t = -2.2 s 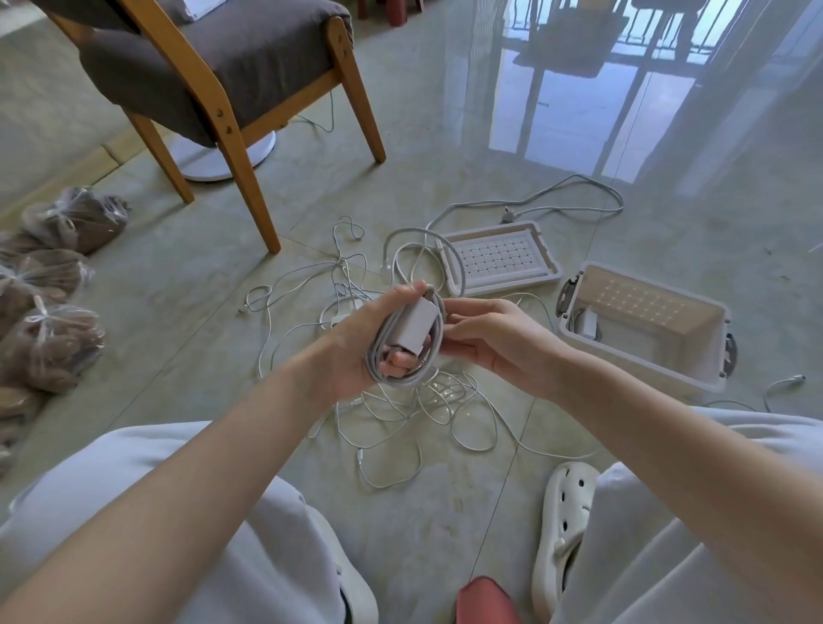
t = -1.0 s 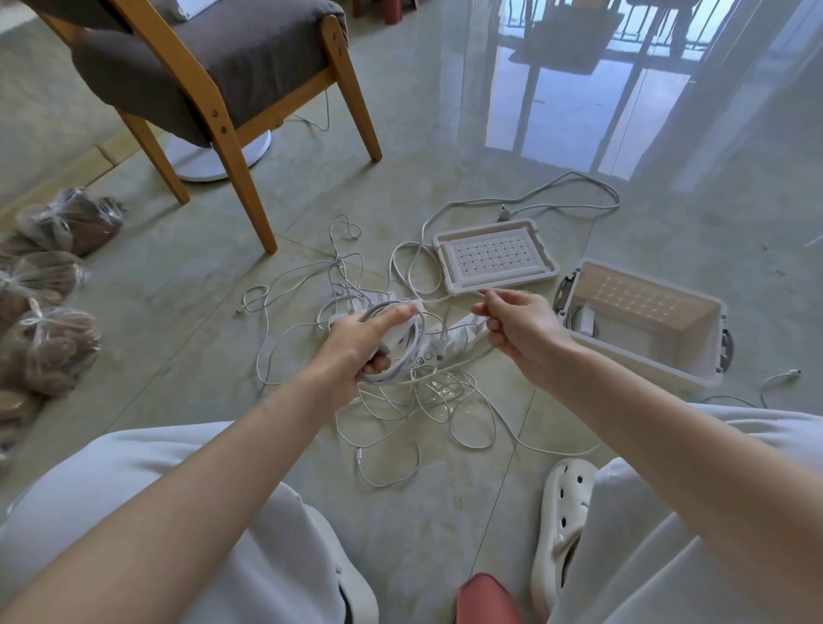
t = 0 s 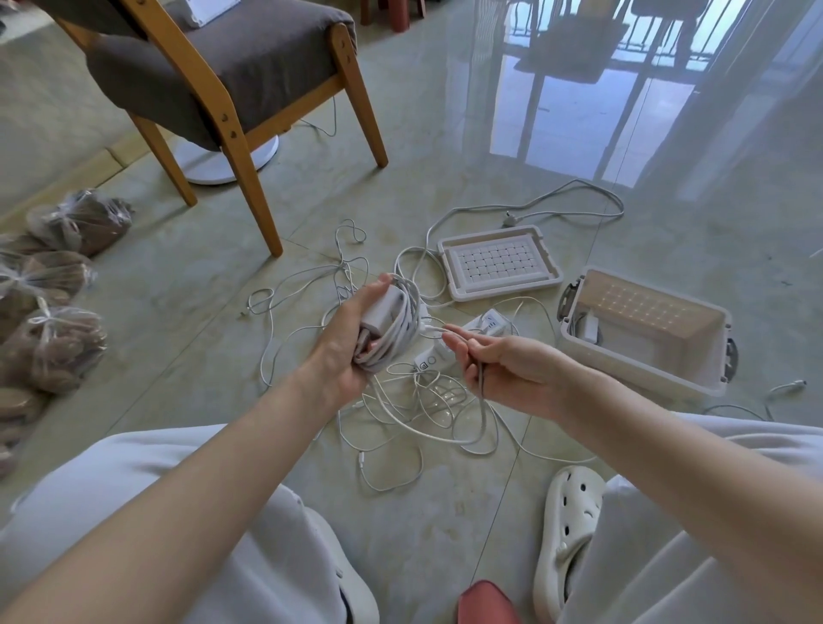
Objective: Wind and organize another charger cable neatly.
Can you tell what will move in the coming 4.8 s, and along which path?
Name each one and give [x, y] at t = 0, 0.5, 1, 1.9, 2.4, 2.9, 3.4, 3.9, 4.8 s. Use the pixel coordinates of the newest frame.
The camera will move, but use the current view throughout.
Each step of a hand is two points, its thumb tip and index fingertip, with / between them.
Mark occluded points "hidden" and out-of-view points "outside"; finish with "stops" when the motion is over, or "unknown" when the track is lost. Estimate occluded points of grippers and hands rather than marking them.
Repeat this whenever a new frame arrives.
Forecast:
white charger with cable: [386, 319] [410, 336] [405, 328] [378, 303] [390, 308] [410, 328] [411, 326] [400, 340] [400, 311]
left hand: [394, 277]/[407, 294] [422, 296]/[426, 311] [415, 289]/[422, 309] [377, 258]/[402, 280] [391, 264]/[415, 285] [415, 286]/[424, 311] [417, 292]/[417, 315] [411, 309]/[404, 324] [397, 264]/[424, 289]
right hand: [461, 351]/[440, 328] [430, 375]/[426, 371] [473, 356]/[447, 350] [473, 344]/[447, 341] [482, 333]/[453, 324] [432, 329]/[437, 314] [391, 358]/[399, 348] [463, 301]/[454, 318] [451, 337]/[437, 339]

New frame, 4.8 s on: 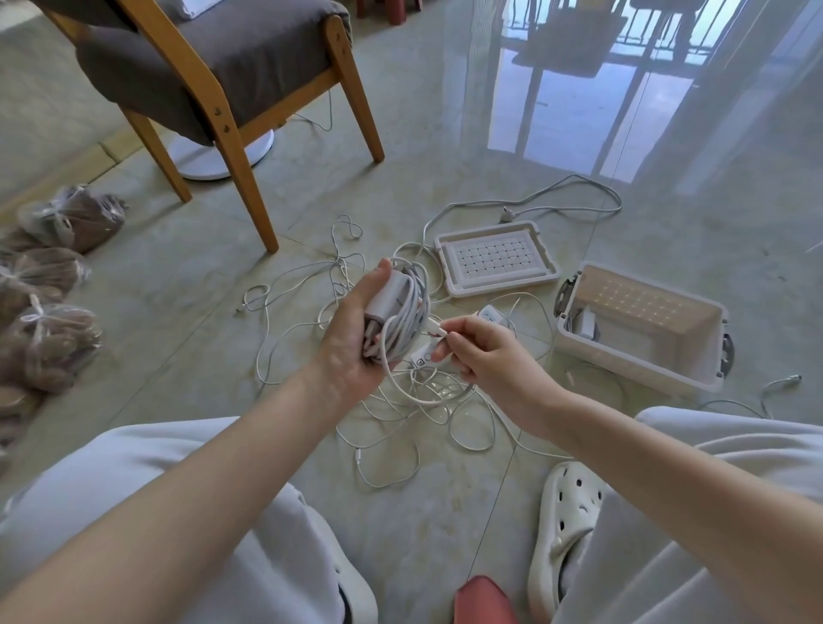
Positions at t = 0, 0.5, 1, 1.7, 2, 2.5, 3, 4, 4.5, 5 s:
white charger with cable: [393, 308] [419, 337] [416, 331] [419, 347] [426, 371] [378, 334] [406, 328] [437, 344] [448, 345] [437, 317]
left hand: [391, 260]/[418, 285] [429, 286]/[448, 315] [419, 288]/[437, 312] [430, 302]/[428, 314] [436, 328]/[430, 342] [392, 303]/[387, 332] [416, 288]/[427, 317] [453, 309]/[459, 334] [456, 304]/[453, 321] [455, 275]/[444, 302]
right hand: [445, 333]/[431, 336] [431, 359]/[417, 326] [430, 375]/[421, 365] [423, 331]/[424, 323] [434, 349]/[443, 359] [464, 309]/[456, 327] [438, 353]/[429, 353] [459, 376]/[454, 330] [450, 318]/[456, 313] [475, 296]/[474, 294]

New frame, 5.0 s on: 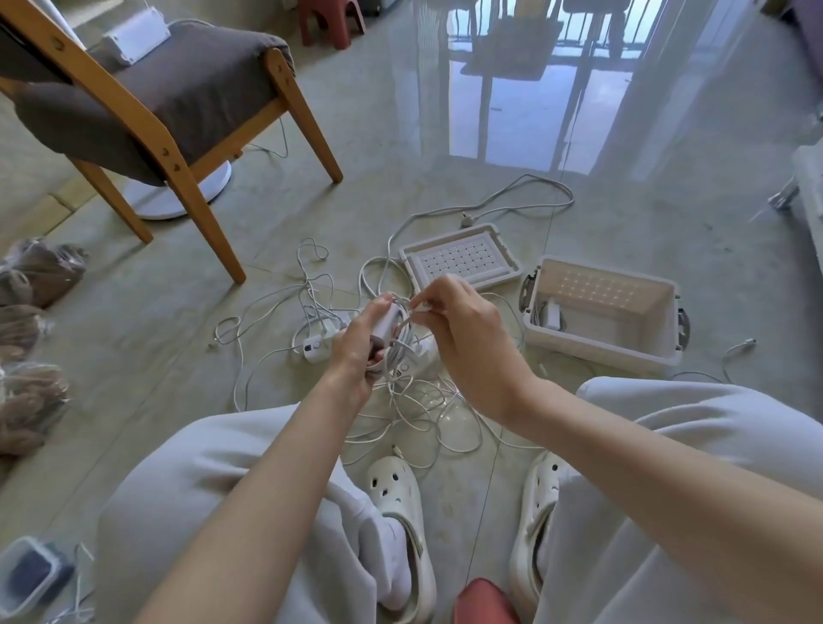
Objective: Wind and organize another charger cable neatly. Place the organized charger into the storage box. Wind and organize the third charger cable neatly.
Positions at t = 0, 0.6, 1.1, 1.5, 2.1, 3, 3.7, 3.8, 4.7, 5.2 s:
white charger with cable: [388, 328] [446, 273] [485, 270] [556, 304] [587, 322] stops
left hand: [402, 286]/[399, 312] [473, 251]/[452, 243] [499, 235]/[490, 253] [536, 290]/[538, 305] [521, 324]/[532, 328] [459, 325]/[455, 312] [435, 365]/[431, 348] [438, 362]/[432, 346] [443, 344]/[436, 338] [445, 342]/[435, 334]
right hand: [418, 304]/[417, 303] [459, 273]/[443, 279] [479, 253]/[482, 265] [540, 302]/[556, 302] [579, 321]/[603, 321] [499, 313]/[492, 314] [439, 328]/[444, 328] [439, 328]/[443, 327] [443, 326]/[445, 323] [463, 323]/[454, 324]

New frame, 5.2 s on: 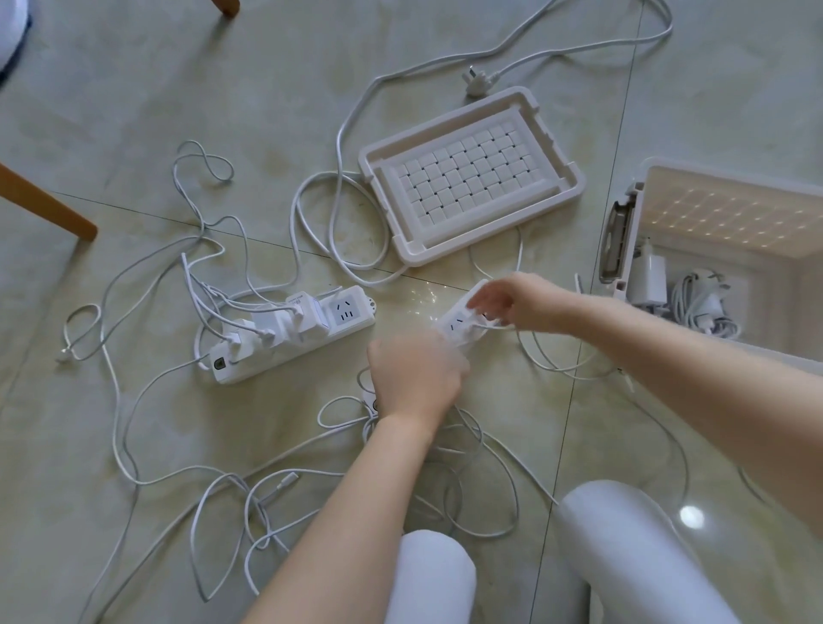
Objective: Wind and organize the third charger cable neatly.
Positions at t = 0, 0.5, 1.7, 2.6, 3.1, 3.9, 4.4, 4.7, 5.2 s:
white charger with cable: [486, 306] [463, 329] [519, 270] hidden hidden hidden hidden hidden hidden
left hand: [461, 356]/[439, 337] [458, 353]/[439, 332] [512, 214]/[557, 244] unknown
right hand: [491, 313]/[472, 312] [473, 328]/[445, 321] [554, 290]/[516, 202] [798, 483]/[755, 440] unknown

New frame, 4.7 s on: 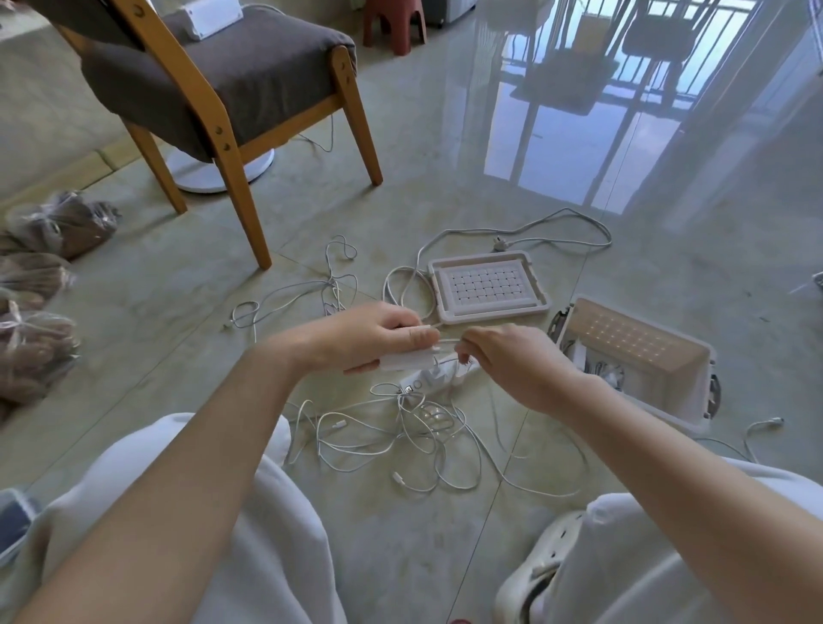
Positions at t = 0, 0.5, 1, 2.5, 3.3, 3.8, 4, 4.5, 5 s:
white charger with cable: [408, 355] [406, 312] [413, 285] [409, 306] [414, 329] [408, 330] [416, 325] [421, 292] [420, 354]
left hand: [442, 331]/[414, 356] [413, 306]/[394, 301] [399, 266]/[430, 278] [406, 283]/[394, 293] [427, 295]/[428, 312] [420, 320]/[398, 323] [419, 299]/[399, 310] [410, 265]/[444, 284] [438, 325]/[433, 342]
right hand: [459, 337]/[461, 353] [429, 355]/[433, 362] [415, 383]/[409, 380] [403, 401]/[394, 391] [458, 341]/[468, 349] [454, 331]/[471, 356] [417, 363]/[430, 377] [442, 384]/[417, 376] [491, 343]/[467, 342]

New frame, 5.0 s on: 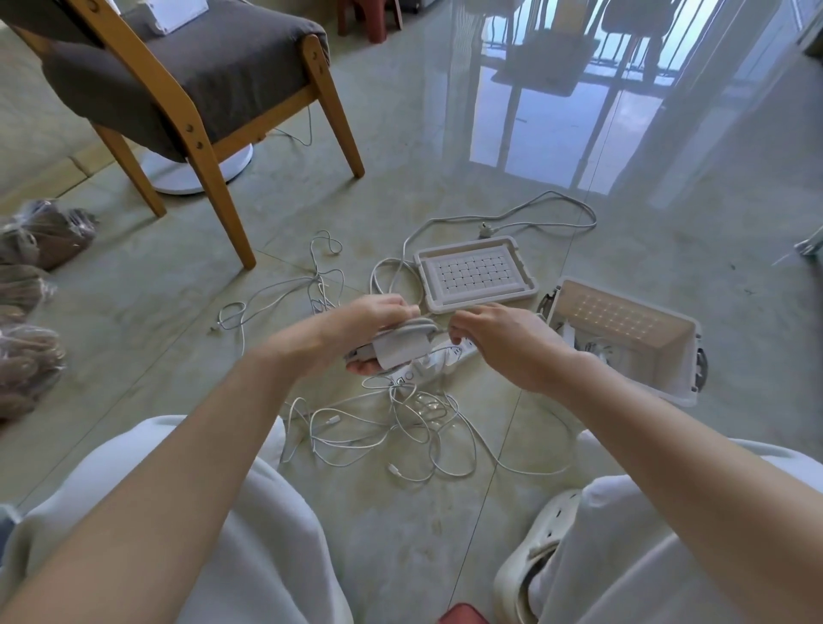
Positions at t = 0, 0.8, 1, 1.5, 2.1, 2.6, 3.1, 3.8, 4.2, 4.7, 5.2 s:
white charger with cable: [401, 345] [391, 308] [387, 305] [396, 307] [403, 316] [405, 329] [405, 313] [390, 294] [400, 290] [400, 326] [395, 301]
left hand: [417, 314]/[412, 332] [397, 287]/[381, 297] [383, 281]/[369, 292] [384, 277]/[390, 297] [401, 280]/[416, 302] [408, 311]/[391, 325] [401, 294]/[385, 301] [378, 290]/[402, 281] [387, 260]/[419, 272] [402, 308]/[384, 323] [388, 287]/[377, 287]
right hand: [473, 329]/[449, 330] [454, 290]/[448, 307] [423, 299]/[437, 315] [397, 373]/[385, 358] [441, 332]/[444, 344] [437, 309]/[445, 324] [399, 365]/[392, 356] [411, 361]/[399, 365] [420, 352]/[435, 371] [442, 314]/[448, 337] [408, 344]/[399, 328]

